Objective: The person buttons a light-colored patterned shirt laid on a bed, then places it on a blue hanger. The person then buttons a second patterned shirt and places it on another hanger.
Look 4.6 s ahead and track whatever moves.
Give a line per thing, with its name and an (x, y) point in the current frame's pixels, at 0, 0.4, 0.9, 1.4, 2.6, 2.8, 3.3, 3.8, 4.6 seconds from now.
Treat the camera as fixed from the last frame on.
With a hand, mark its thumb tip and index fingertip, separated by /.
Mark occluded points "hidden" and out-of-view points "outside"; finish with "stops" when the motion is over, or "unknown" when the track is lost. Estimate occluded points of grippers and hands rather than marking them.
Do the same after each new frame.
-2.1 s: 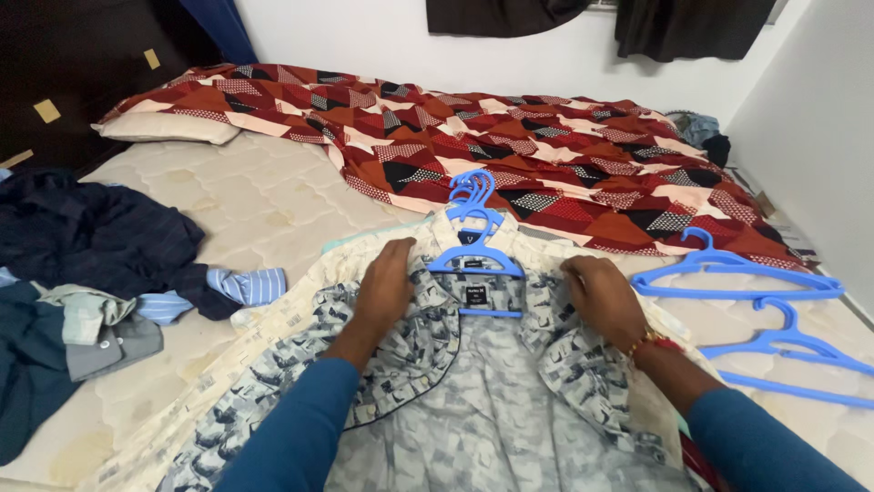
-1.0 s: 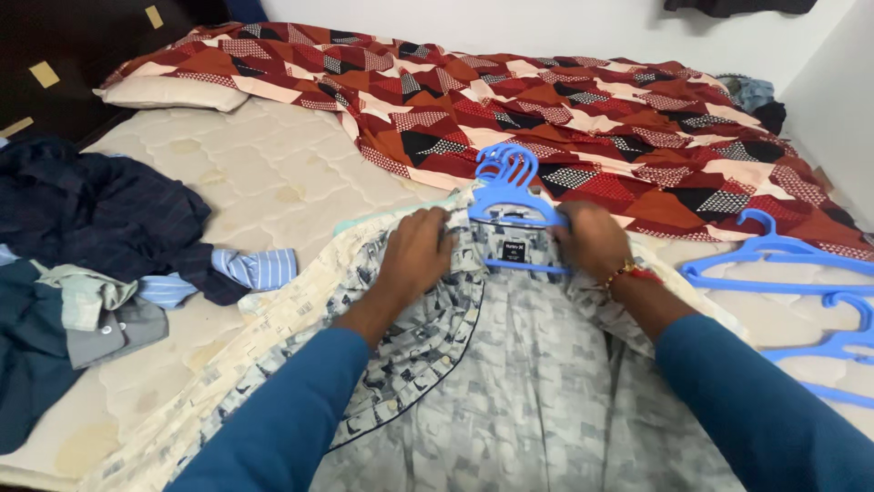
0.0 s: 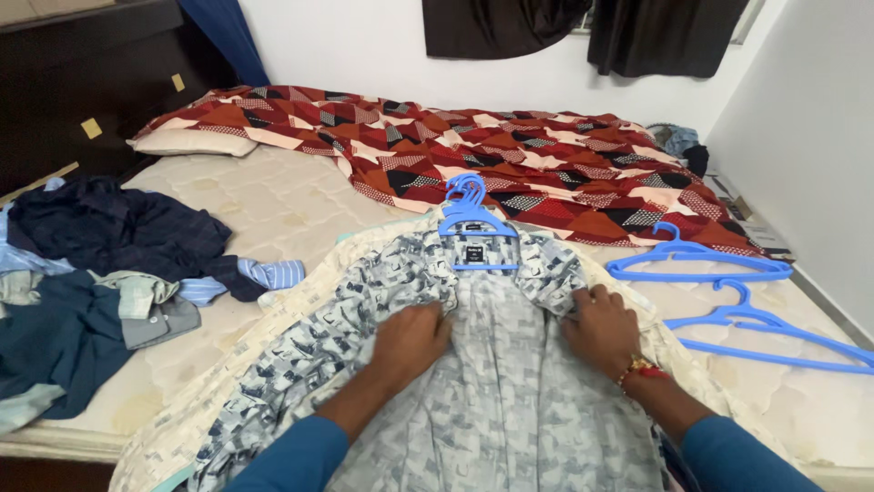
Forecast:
grey and navy patterned shirt: (464, 369) (468, 359) (469, 348) (457, 333) (459, 344) stops
left hand: (448, 321)/(434, 326) (541, 399)/(536, 406) (478, 305)/(475, 308) (473, 273)/(473, 273) (471, 283)/(460, 295) (468, 287)/(463, 293) (463, 291)/(463, 292) (470, 297)/(470, 296) (470, 300)/(474, 300)
right hand: (567, 325)/(577, 302) (566, 341)/(572, 347) (540, 292)/(543, 286) (501, 294)/(522, 293) (491, 289)/(492, 291) (485, 295)/(485, 295) (475, 298)/(475, 300) (476, 300)/(474, 298) (482, 302)/(478, 303)

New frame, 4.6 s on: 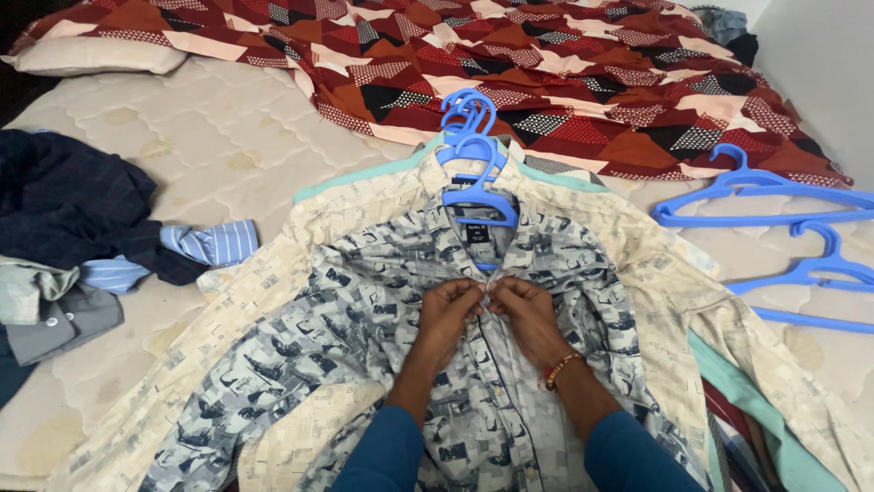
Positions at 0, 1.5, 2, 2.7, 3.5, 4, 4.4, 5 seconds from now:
grey and navy patterned shirt: (471, 358) (467, 333) (450, 318) (441, 316) (464, 326) (462, 336) (473, 334) (478, 337)
blue plastic hanger: (479, 198) (479, 198) (472, 190) (489, 169) (480, 187) stops
left hand: (480, 292)/(486, 289) (431, 244)/(429, 233) (377, 226)/(379, 215) (336, 174)/(333, 173) (403, 227)/(396, 233) (473, 260)/(461, 267) (471, 245)/(462, 252) (482, 262)/(470, 266)
right hand: (496, 289)/(491, 290) (514, 264)/(507, 285) (493, 221)/(505, 195) (533, 203)/(534, 186) (543, 171)/(559, 164) (514, 274)/(533, 318) (549, 260)/(559, 266) (626, 157)/(631, 162)

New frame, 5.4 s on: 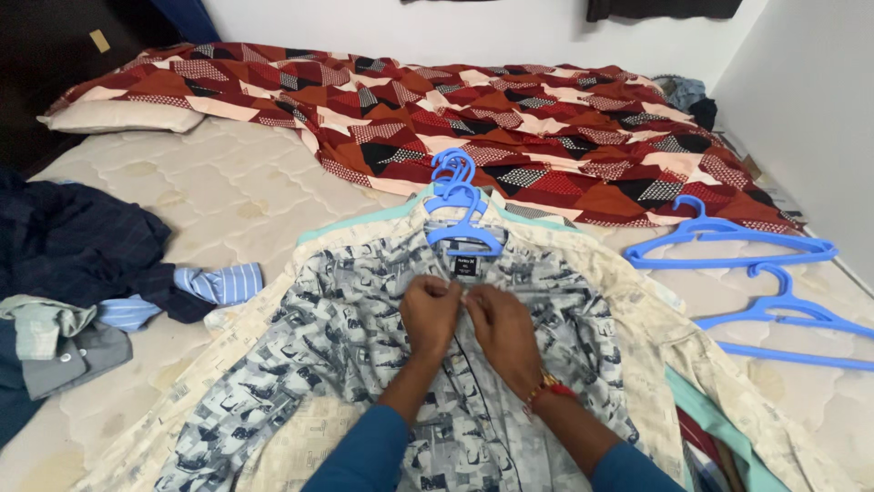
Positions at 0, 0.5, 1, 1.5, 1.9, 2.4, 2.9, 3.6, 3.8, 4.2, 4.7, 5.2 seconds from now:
grey and navy patterned shirt: (457, 369) (450, 376) (456, 376) (454, 380) (454, 382) stops
blue plastic hanger: (464, 234) (462, 253) stops
left hand: (457, 284)/(445, 289) (456, 303)/(447, 300) (456, 309)/(452, 302) (458, 306)/(455, 303) (466, 309)/(462, 307) (469, 305)/(468, 304) (474, 307)/(473, 307) (467, 310)/(469, 312) (468, 316)/(469, 316) (473, 320)/(467, 316) (467, 316)/(463, 316) (471, 325)/(462, 318)
right hand: (467, 299)/(472, 296) (447, 269)/(453, 264) (512, 308)/(515, 296) (488, 316)/(492, 301) (480, 317)/(479, 317) (495, 301)/(498, 301) (483, 308)/(483, 305) (489, 313)/(480, 308) (485, 315)/(479, 312) (483, 313)/(476, 313) (477, 315)/(472, 314) (485, 318)/(478, 316)

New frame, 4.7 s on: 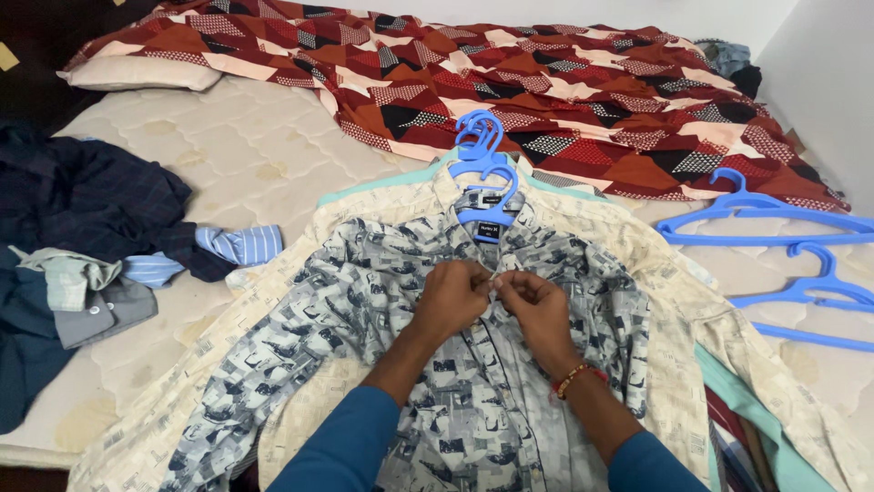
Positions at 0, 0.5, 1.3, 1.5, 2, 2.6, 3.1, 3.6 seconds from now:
grey and navy patterned shirt: (477, 355) (476, 354) (475, 353) (474, 348) (473, 333) (487, 337) (501, 423) (551, 471)
blue plastic hanger: (488, 216) (488, 216) (488, 216) (488, 216) (480, 214) (531, 162) (648, 154) (873, 43)
left hand: (490, 283)/(487, 282) (495, 292)/(485, 285) (490, 304)/(493, 303) (433, 274)/(440, 262) (382, 250)/(379, 229) (362, 180)/(358, 197) (338, 164)/(336, 175) outside/(60, 30)
right hand: (501, 282)/(496, 281) (509, 285)/(501, 283) (502, 275)/(495, 276) (539, 247)/(541, 241) (552, 272)/(563, 245) (624, 233)/(624, 212) (719, 97)/(721, 85) outside

